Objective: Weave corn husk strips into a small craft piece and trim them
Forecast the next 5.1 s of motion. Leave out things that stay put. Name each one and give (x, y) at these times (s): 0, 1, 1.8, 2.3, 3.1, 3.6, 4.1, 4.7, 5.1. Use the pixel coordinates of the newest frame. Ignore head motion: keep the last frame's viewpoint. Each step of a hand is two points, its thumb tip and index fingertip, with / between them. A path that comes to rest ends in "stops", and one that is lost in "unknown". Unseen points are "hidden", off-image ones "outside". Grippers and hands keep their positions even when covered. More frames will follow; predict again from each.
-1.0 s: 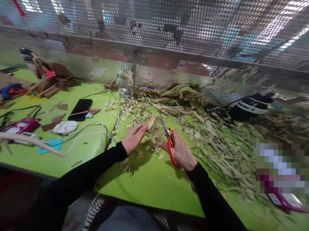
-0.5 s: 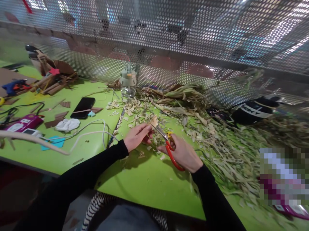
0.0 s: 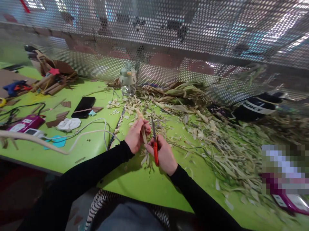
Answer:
scissors with red and yellow handles: (155, 141) (167, 143) (174, 137) (184, 140) (178, 136) (180, 138) (178, 142) (175, 149) (170, 146)
small woven corn husk piece: (142, 125) (154, 125) (145, 128) (154, 131) (154, 129) (150, 128) stops
left hand: (143, 118)/(146, 122) (151, 126)/(154, 131) (148, 126)/(153, 125) (158, 129)/(159, 129) (156, 128)/(158, 134) (151, 124)/(154, 129) (152, 124)/(155, 129) (155, 128)/(156, 133) (156, 131)/(158, 136)
right hand: (144, 145)/(151, 144) (155, 143)/(168, 146) (168, 140)/(177, 142) (152, 140)/(153, 140) (183, 143)/(187, 142) (178, 144)/(179, 140) unknown

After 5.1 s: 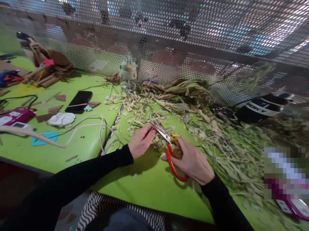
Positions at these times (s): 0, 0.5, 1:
left hand: (157, 129)/(159, 134) (158, 130)/(158, 137) (152, 125)/(158, 128)
right hand: (162, 152)/(171, 147) (164, 154)/(174, 153) (175, 143)/(181, 142)

